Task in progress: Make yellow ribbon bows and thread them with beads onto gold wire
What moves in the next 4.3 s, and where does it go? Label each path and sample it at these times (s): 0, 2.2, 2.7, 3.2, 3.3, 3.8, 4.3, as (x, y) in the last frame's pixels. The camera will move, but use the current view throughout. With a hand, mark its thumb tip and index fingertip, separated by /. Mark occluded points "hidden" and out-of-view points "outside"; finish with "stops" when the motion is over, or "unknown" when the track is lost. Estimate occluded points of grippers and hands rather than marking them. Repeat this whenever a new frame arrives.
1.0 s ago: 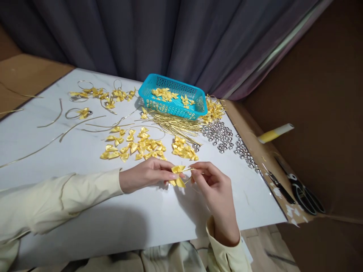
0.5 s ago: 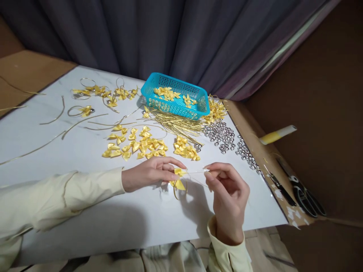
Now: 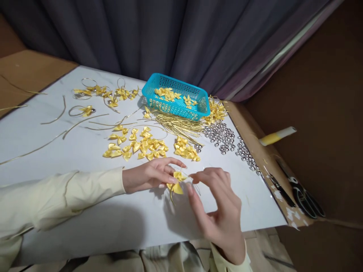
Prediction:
yellow ribbon bow: (176, 183) (171, 193) (167, 189) (171, 195) (172, 196) (173, 199) (173, 200)
black thread snips: (280, 189) (280, 189) (286, 188) (245, 220) (213, 217) (196, 206) (194, 207)
short gold wire: (172, 196) (174, 208) (170, 204) (173, 209) (174, 209) (171, 211) (170, 212)
needle with thin thread: (188, 178) (194, 182) stops
left hand: (179, 182)/(186, 168) (173, 191)/(184, 189) (168, 189)/(187, 172) (175, 195)/(190, 174) (177, 195)/(191, 174) (178, 198)/(194, 176) (178, 201)/(193, 177)
right hand: (194, 187)/(192, 184) (281, 184)/(286, 190) (284, 191)/(284, 197) (229, 220)/(226, 214) (198, 218)/(196, 214) (186, 204)/(185, 217) (187, 205)/(186, 218)

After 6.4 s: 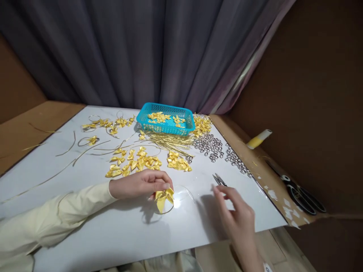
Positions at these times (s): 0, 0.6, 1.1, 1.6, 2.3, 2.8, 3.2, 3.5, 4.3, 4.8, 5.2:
yellow ribbon bow: (164, 197) (165, 207) (160, 185) (165, 197) (166, 204) (167, 200) (168, 204) (169, 202) (166, 194) (168, 188) (169, 192)
black thread snips: (221, 182) (221, 182) (221, 182) (221, 182) (221, 182) (221, 182) (221, 182) (221, 182) (221, 182) (234, 184) (176, 198)
short gold wire: (166, 208) (166, 220) (230, 228) (176, 199) (165, 219) (178, 229) (191, 239) (199, 246) (192, 194) stops
left hand: (172, 187)/(170, 192) (164, 201)/(170, 202) (161, 176)/(167, 176) (169, 187)/(173, 183) (169, 190)/(174, 189) (172, 186)/(173, 182) (171, 188)/(173, 184) (168, 191)/(174, 185) (167, 186)/(166, 193) (166, 183)/(168, 190) (168, 189)/(169, 193)
right hand: (213, 190)/(212, 193) (171, 212)/(180, 235) (243, 202)/(239, 213) (179, 204)/(182, 200) (170, 198)/(171, 216) (168, 197)/(168, 212) (172, 197)/(182, 215) (173, 196)/(184, 213) (217, 162)/(219, 165) (234, 187)/(232, 189) (173, 198)/(172, 197)

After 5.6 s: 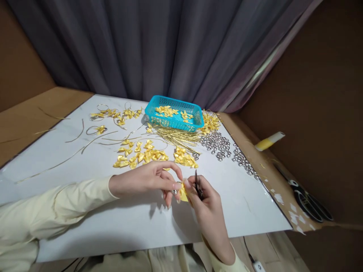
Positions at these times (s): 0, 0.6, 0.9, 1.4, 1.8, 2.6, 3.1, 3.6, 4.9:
yellow ribbon bow: (183, 193) (179, 191) (178, 185) (178, 181) (178, 182) (177, 173) (178, 179) (178, 179) (164, 185)
black thread snips: (198, 186) (199, 189) (199, 200) (192, 197) (189, 196) (181, 182) (203, 181) (217, 172) (228, 177)
large silver bead: (175, 192) (171, 190) (171, 187) (172, 187) (171, 189) (170, 179) (172, 185) hidden (99, 148)
left hand: (182, 185)/(181, 182) (181, 186)/(178, 191) (180, 181)/(177, 189) (182, 179)/(177, 188) (181, 180)/(177, 189) (176, 169)/(176, 182) (177, 182)/(179, 183) (131, 161)/(129, 161) (164, 189)/(166, 189)
right hand: (187, 182)/(187, 192) (188, 189)/(192, 185) (195, 201)/(194, 191) (191, 201)/(189, 190) (189, 202)/(186, 188) (188, 192)/(182, 178) (189, 180)/(194, 176) (216, 173)/(216, 169) (160, 169)/(169, 159)

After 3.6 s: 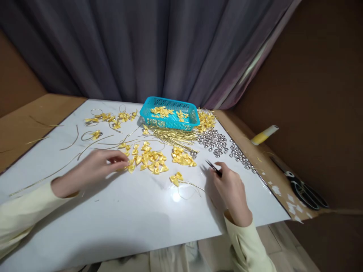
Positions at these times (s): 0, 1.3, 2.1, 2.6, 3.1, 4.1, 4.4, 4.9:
yellow ribbon bow: (176, 179) (162, 185) (134, 175) (131, 170) (131, 170) hidden hidden hidden
black thread snips: (215, 168) (226, 173) stops
short gold wire: (194, 185) (194, 185) (194, 185) (192, 185) (212, 161) hidden hidden hidden
needle with thin thread: hidden hidden (181, 189) (187, 191) (193, 192) (179, 180) (177, 181) (185, 174)
left hand: (128, 164)/(127, 164) (163, 189)/(165, 190) (138, 175)/(130, 181) (182, 203)/(179, 195) (184, 191)/(178, 193) (184, 173)/(175, 179) (180, 183)/(171, 186) (184, 173)/(186, 185)
right hand: (214, 170)/(214, 166) (157, 170)/(166, 159) (259, 161)/(258, 161) (194, 184)/(197, 186) (218, 166)/(220, 170) (174, 189)/(182, 160) (183, 178)/(180, 188) (186, 174)/(184, 190)

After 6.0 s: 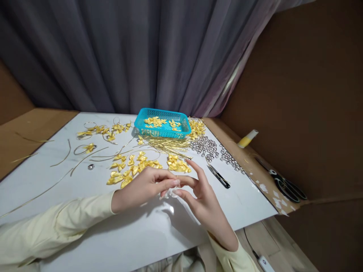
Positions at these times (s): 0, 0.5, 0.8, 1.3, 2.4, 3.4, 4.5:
needle with thin thread: (175, 189) (176, 184) (176, 182) stops
left hand: (179, 182)/(178, 192) (175, 180)/(173, 192) (170, 182)/(175, 186) (170, 182)/(172, 189) (170, 180)/(171, 187) (171, 179)/(172, 184) (170, 179)/(172, 187)
right hand: (178, 187)/(186, 160) (179, 183)/(187, 165) (182, 182)/(185, 168) (180, 185)/(184, 159) (174, 182)/(172, 168) (181, 184)/(172, 182) (182, 183)/(180, 181)

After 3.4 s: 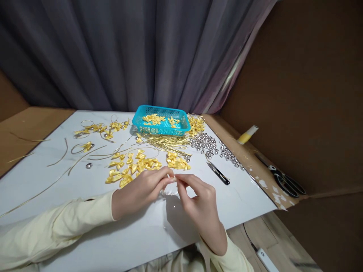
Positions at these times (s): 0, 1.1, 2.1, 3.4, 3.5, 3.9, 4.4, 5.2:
left hand: (172, 177)/(173, 182) (171, 177)/(173, 185) (171, 181)/(172, 185) (172, 177)/(173, 185) (172, 177)/(170, 188) (173, 177)/(166, 192) (172, 177)/(167, 190) (166, 187)/(176, 182)
right hand: (182, 182)/(173, 180) (183, 181)/(181, 179) (179, 183)/(172, 184) (180, 181)/(175, 183) (180, 182)/(175, 182) (181, 183)/(177, 187) (181, 184)/(179, 193) (179, 185)/(176, 192)

